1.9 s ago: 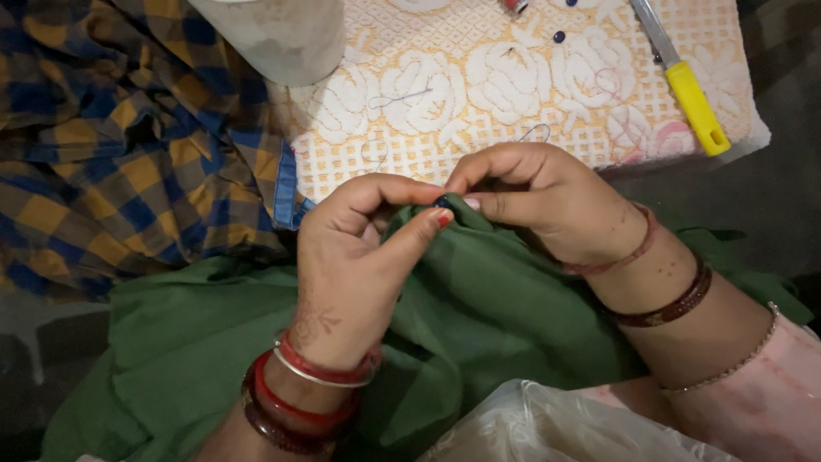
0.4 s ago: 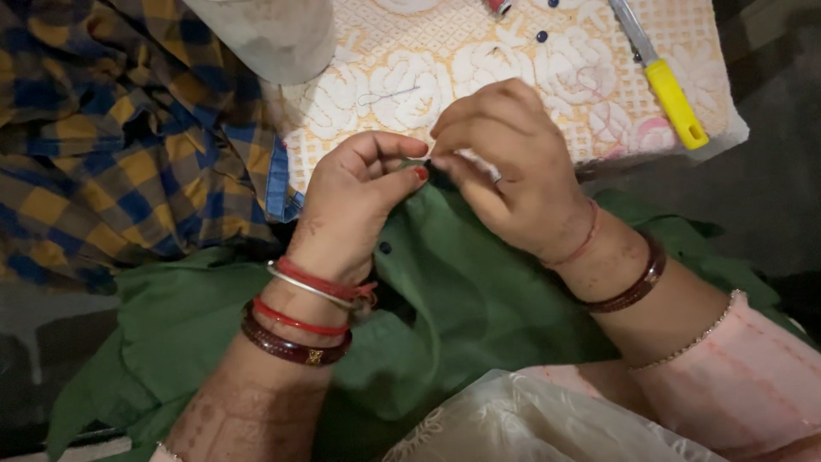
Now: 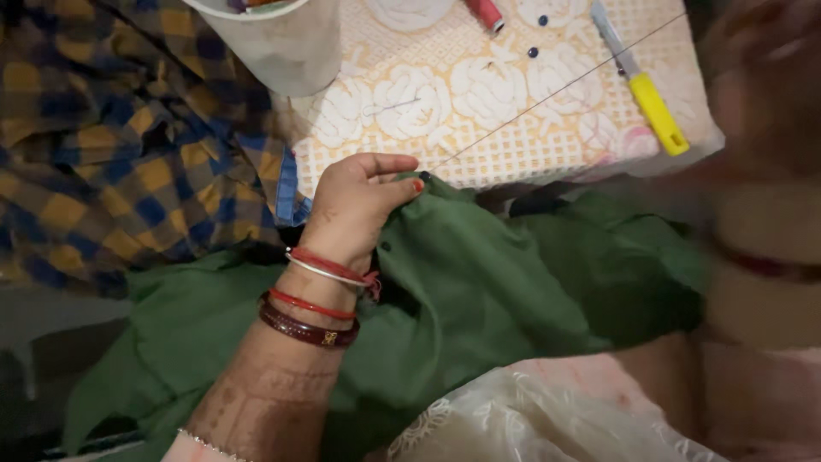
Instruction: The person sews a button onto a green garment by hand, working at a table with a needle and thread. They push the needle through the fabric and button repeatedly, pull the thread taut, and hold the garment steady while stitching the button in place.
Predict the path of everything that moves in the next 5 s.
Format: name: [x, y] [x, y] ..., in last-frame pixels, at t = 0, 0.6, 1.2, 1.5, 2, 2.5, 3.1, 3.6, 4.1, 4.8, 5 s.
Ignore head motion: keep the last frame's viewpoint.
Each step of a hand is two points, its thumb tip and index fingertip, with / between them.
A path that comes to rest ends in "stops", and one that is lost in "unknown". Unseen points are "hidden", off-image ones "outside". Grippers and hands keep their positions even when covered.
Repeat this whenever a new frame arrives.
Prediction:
green shirt: [417, 302] [419, 295] [423, 310] [423, 313] [424, 314] [419, 314] [420, 317] [415, 318] [414, 323] [432, 322] [432, 321]
dark blue button: [425, 176] [425, 167] [426, 180] [428, 183] [425, 191] hidden hidden hidden [433, 209] [448, 207] [447, 207]
left hand: [418, 185]/[416, 166] [421, 173]/[415, 174] [417, 182]/[419, 174] [417, 185]/[416, 174] [417, 186]/[415, 176] [415, 183]/[415, 169] [437, 198]/[442, 183] [430, 208]/[434, 193] [419, 210]/[426, 196] [429, 208]/[432, 194] [429, 205]/[435, 193]

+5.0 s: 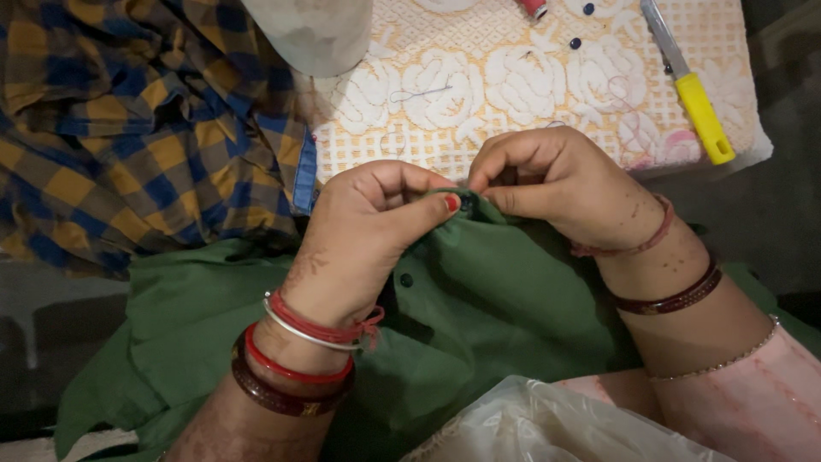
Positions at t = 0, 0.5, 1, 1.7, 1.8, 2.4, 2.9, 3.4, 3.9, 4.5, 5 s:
green shirt: [443, 321] [443, 323] [444, 323] [446, 319] [445, 319] [447, 318] [445, 317] [444, 319] [445, 320] [434, 310] [423, 291]
left hand: [447, 200]/[454, 188] [448, 202]/[452, 192] [450, 214]/[456, 187] [459, 214]/[461, 191] [459, 214]/[461, 191] [453, 216]/[456, 192] [456, 217]/[455, 191] [454, 216]/[453, 190] [456, 212]/[454, 189] [443, 194]/[442, 182] [435, 165]/[421, 147]
right hand: [489, 200]/[477, 196] [490, 204]/[479, 199] [489, 200]/[479, 192] [488, 203]/[480, 198] [486, 205]/[478, 199] [489, 206]/[482, 201] [486, 207]/[479, 200] [495, 202]/[488, 177] [475, 197]/[469, 178] [738, 31]/[722, 49] outside

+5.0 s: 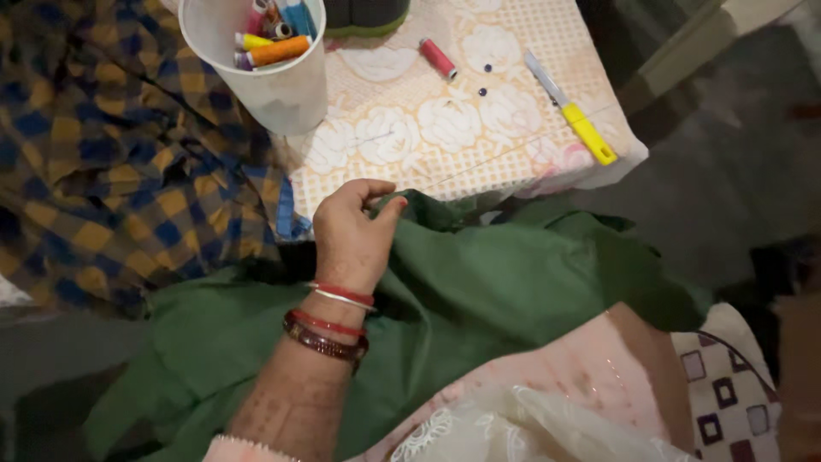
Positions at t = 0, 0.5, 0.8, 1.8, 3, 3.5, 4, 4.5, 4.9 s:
green shirt: [404, 314] [401, 319] [397, 327] [402, 333] [414, 327] [412, 329] [413, 321] [405, 313] [404, 311]
threaded sewing needle: hidden hidden [397, 211] hidden [411, 229] [421, 241] hidden hidden hidden
left hand: [400, 200]/[387, 187] [382, 215]/[377, 207] [381, 217]/[372, 208] [387, 221]/[382, 215] [401, 227]/[402, 217] [411, 241]/[409, 229] [408, 193]/[407, 187] [409, 190]/[413, 183] [410, 202]/[413, 192]
right hand: [788, 10]/outside [432, 196]/[430, 189] [407, 216]/[409, 212] [407, 224]/[410, 217] [443, 182]/[434, 177] [426, 213]/[416, 223] [479, 82]/[477, 97] [585, 36]/[581, 44] [679, 32]/[676, 32]

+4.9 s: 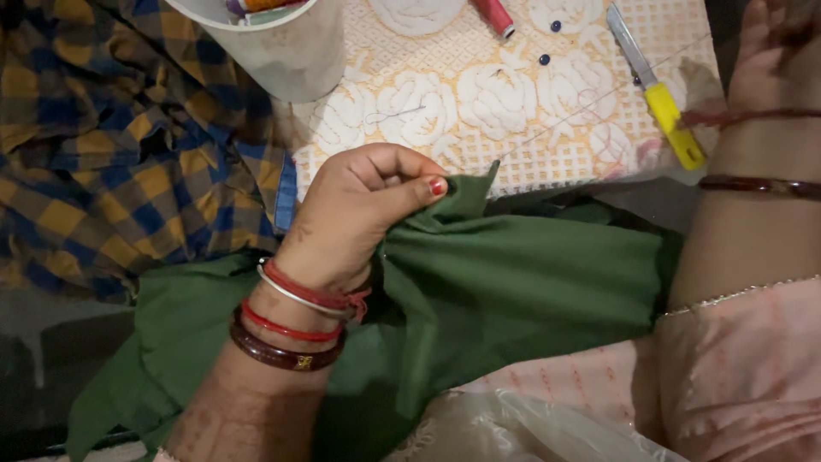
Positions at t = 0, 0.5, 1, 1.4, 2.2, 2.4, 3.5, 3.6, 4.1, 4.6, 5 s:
green shirt: [417, 308] [427, 308] [436, 312] stops
left hand: [435, 186]/[440, 174] [436, 186]/[432, 168] [451, 200]/[449, 175] [452, 202]/[444, 180] [443, 196]/[441, 176] [443, 198]/[439, 177] [436, 188]/[429, 172] [437, 191]/[429, 172] [440, 197]/[426, 175] [441, 197]/[425, 175] [435, 205]/[424, 175]
right hand: outside [461, 160]/[450, 150] [485, 190]/[470, 184] [480, 189]/[468, 187] [480, 186]/[471, 181] [483, 185]/[471, 178] [474, 187]/[465, 181] [474, 185]/[462, 180] [474, 188]/[465, 180] [472, 189]/[463, 183] [471, 198]/[461, 185]

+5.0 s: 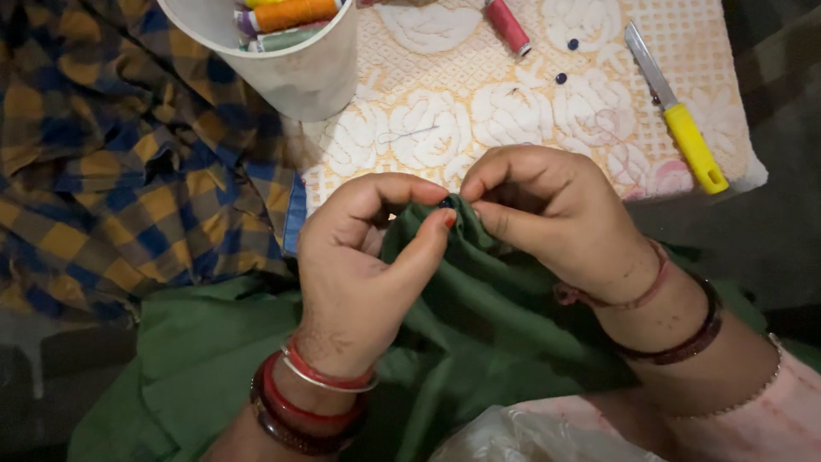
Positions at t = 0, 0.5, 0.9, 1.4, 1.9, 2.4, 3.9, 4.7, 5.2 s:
dark blue button: [446, 203] [447, 205] [452, 207] [447, 210] [454, 227] [451, 232] [460, 232] [468, 261] [455, 234]
threaded sewing needle: hidden hidden hidden hidden hidden hidden [470, 213] [485, 246] [476, 237]
left hand: [445, 223]/[435, 192] [447, 223]/[437, 197] [451, 225]/[441, 199] [451, 230]/[437, 199] [444, 231]/[454, 207] [439, 234]/[449, 215] [451, 236]/[449, 218] [446, 263]/[447, 248] [447, 263]/[446, 231]
right hand: [480, 214]/[470, 201] [482, 210]/[475, 205] [483, 211]/[475, 205] [484, 215]/[471, 205] [479, 207]/[469, 199] [482, 223]/[464, 214] [495, 205]/[477, 198] [506, 226]/[492, 224] [493, 208]/[478, 208]

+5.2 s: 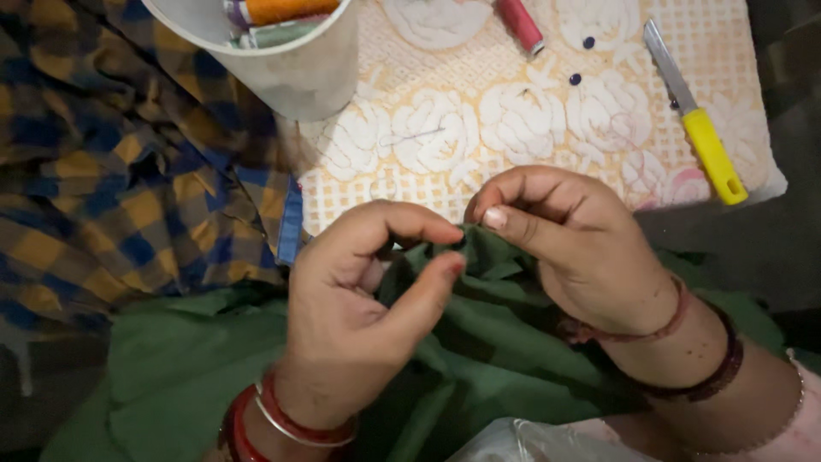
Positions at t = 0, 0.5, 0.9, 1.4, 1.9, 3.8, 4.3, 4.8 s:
green shirt: [449, 359] [446, 360] [446, 361] [437, 351] [429, 350] [426, 309] [427, 325] [428, 331]
dark blue button: [459, 241] [463, 242] [458, 235] [455, 212] hidden hidden [449, 191] [445, 196]
threaded sewing needle: [480, 243] [472, 234] [463, 225] hidden hidden hidden [454, 193] [451, 201]
left hand: [450, 271]/[450, 238] [463, 258]/[452, 232] [456, 255]/[448, 223] [442, 230]/[442, 203] [448, 220]/[425, 175] [449, 186]/[440, 181] [438, 194]/[432, 184] [437, 202]/[429, 189]
right hand: [498, 212]/[482, 211] [491, 226]/[474, 219] [489, 222]/[473, 213] [478, 218]/[476, 192] [466, 214]/[450, 200] outside [472, 205]/[472, 195] [465, 211]/[467, 206]

